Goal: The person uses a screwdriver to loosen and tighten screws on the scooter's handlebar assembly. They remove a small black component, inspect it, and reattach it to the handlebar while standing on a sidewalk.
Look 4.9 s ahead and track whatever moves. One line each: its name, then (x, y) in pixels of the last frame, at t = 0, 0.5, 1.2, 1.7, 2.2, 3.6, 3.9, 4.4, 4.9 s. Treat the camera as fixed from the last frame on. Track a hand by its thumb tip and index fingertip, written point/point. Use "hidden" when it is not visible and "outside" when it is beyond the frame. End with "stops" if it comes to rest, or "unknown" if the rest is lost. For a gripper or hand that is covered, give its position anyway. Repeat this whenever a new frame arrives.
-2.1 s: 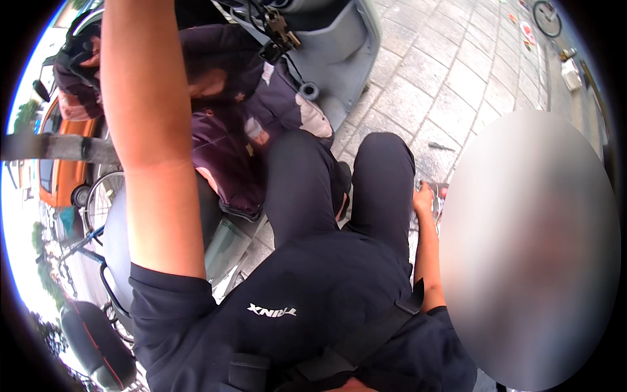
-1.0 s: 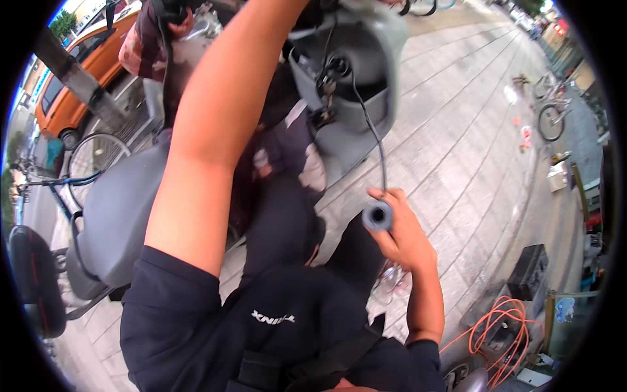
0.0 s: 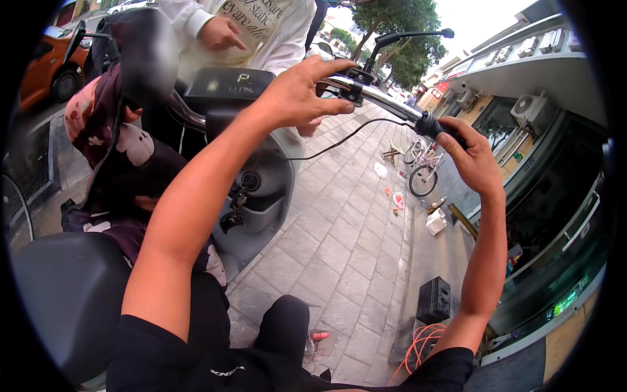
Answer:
black throttle grip with cable: (442, 131) (437, 123) (415, 109) (406, 106) (403, 104) (400, 104) (398, 104) (391, 105) (384, 105)
left hand: (348, 113)/(352, 68) (350, 109)/(356, 65) (354, 108)/(359, 64) (350, 111)/(356, 66) (354, 111)/(359, 64) (341, 105)/(358, 65) (341, 106)/(358, 66) (339, 106)/(358, 65) (334, 105)/(353, 66)
right hand: (440, 138)/(440, 124) (430, 131)/(431, 116) (404, 117)/(407, 98) (391, 113)/(394, 100) (386, 113)/(386, 104) (380, 114)/(384, 93) (379, 114)/(385, 88) (378, 118)/(380, 94) (377, 115)/(380, 93)

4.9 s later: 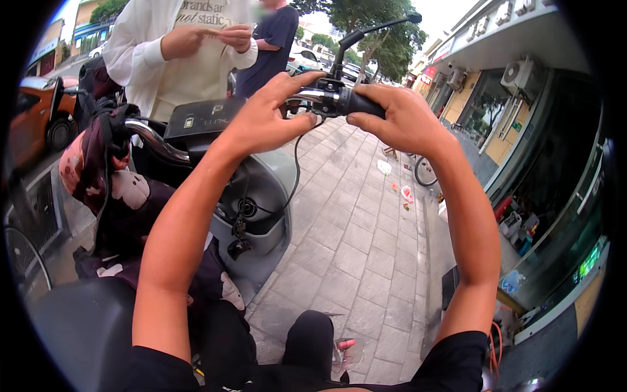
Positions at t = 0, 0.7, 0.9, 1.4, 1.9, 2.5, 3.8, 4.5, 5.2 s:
black throttle grip with cable: (366, 105) (371, 106) (366, 104) (354, 103) (358, 104) (363, 103) stops
left hand: (310, 119)/(322, 74) (306, 117)/(324, 72) (304, 117)/(321, 71) (297, 118)/(312, 76) (315, 119)/(319, 76) (317, 119)/(319, 75) (311, 118)/(313, 75) (304, 116)/(303, 74) (303, 114)/(299, 71)
right hand: (355, 119)/(355, 96) (352, 123)/(353, 86) (351, 121)/(351, 86) (349, 120)/(349, 96) (349, 120)/(355, 103) (349, 116)/(353, 93) (401, 122)/(416, 103) (302, 313)/(304, 310) (303, 309)/(305, 307)

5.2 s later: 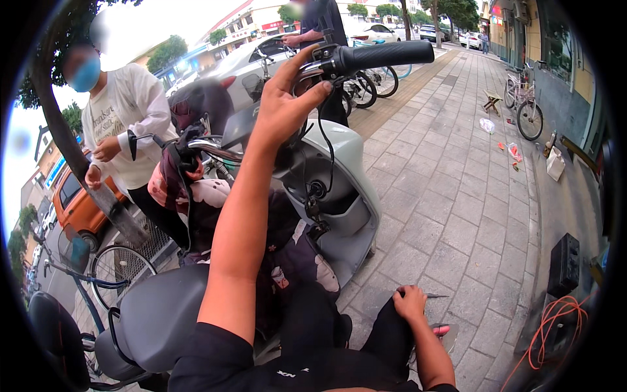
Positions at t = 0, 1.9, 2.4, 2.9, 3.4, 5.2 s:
left hand: (330, 89)/(314, 52) (348, 84)/(334, 42) stops
right hand: (398, 290)/(401, 288) (440, 44)/(424, 53) (438, 45)/(423, 50) (439, 46)/(426, 48) (438, 44)/(425, 43) (393, 354)/(395, 352)

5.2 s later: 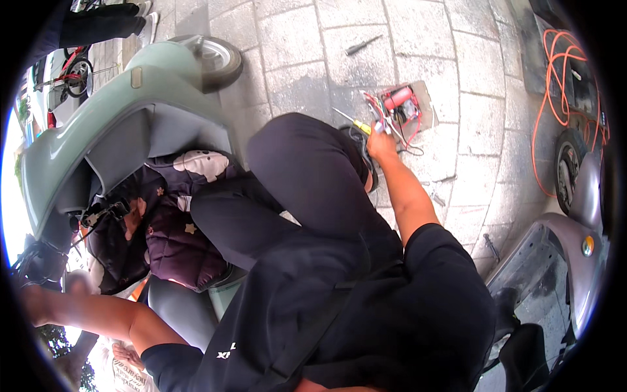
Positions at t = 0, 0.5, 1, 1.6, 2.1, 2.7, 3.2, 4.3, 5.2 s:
yellow-handled screwdriver: (362, 126) (341, 137) hidden hidden hidden hidden hidden hidden hidden
right hand: (373, 138)/(375, 133) (352, 137)/(361, 136) unknown

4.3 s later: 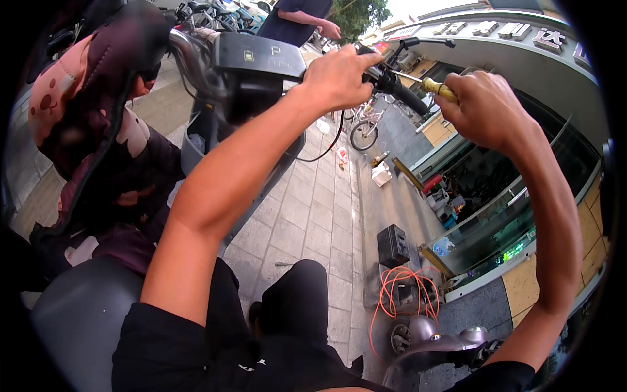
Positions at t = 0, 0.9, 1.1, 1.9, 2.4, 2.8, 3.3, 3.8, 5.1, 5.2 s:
yellow-handled screwdriver: (434, 87) (422, 79) (431, 81) (435, 81) (447, 78) (433, 104) (422, 111) (407, 105) (417, 105) (428, 103)
right hand: (447, 101)/(462, 105) (434, 92)/(430, 78) (443, 77)/(447, 66) (448, 78)/(452, 61) (462, 93)/(465, 72) (444, 114)/(451, 99) (429, 112)/(437, 113) (415, 123)/(412, 98) (427, 117)/(434, 98) (439, 103)/(447, 94)

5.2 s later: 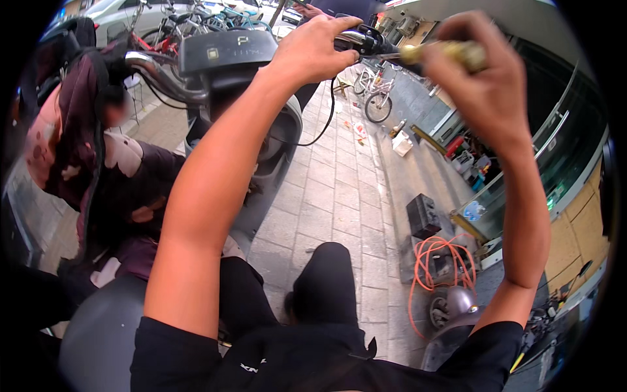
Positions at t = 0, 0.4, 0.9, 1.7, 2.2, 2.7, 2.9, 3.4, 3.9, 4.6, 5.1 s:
black throttle grip with cable: (391, 51) (397, 58) (382, 48) (387, 49) (382, 49) (383, 49) (381, 50) (378, 52) stops
yellow-handled screwdriver: (421, 55) (428, 76) (460, 70) (463, 69) (461, 67) (460, 70) (460, 71) (460, 76) stops
left hand: (354, 56)/(356, 21) (360, 63)/(361, 19) (360, 56)/(369, 24) (362, 56)/(370, 23) (357, 56)/(366, 22) (362, 59)/(370, 26) (361, 59)/(368, 25) stops
right hand: (434, 53)/(441, 41) (412, 73)/(415, 46) (394, 64)/(397, 49) (396, 63)/(398, 49) (395, 66)/(397, 53) (396, 66)/(397, 49) (391, 65)/(395, 46) (396, 68)/(399, 64) stops

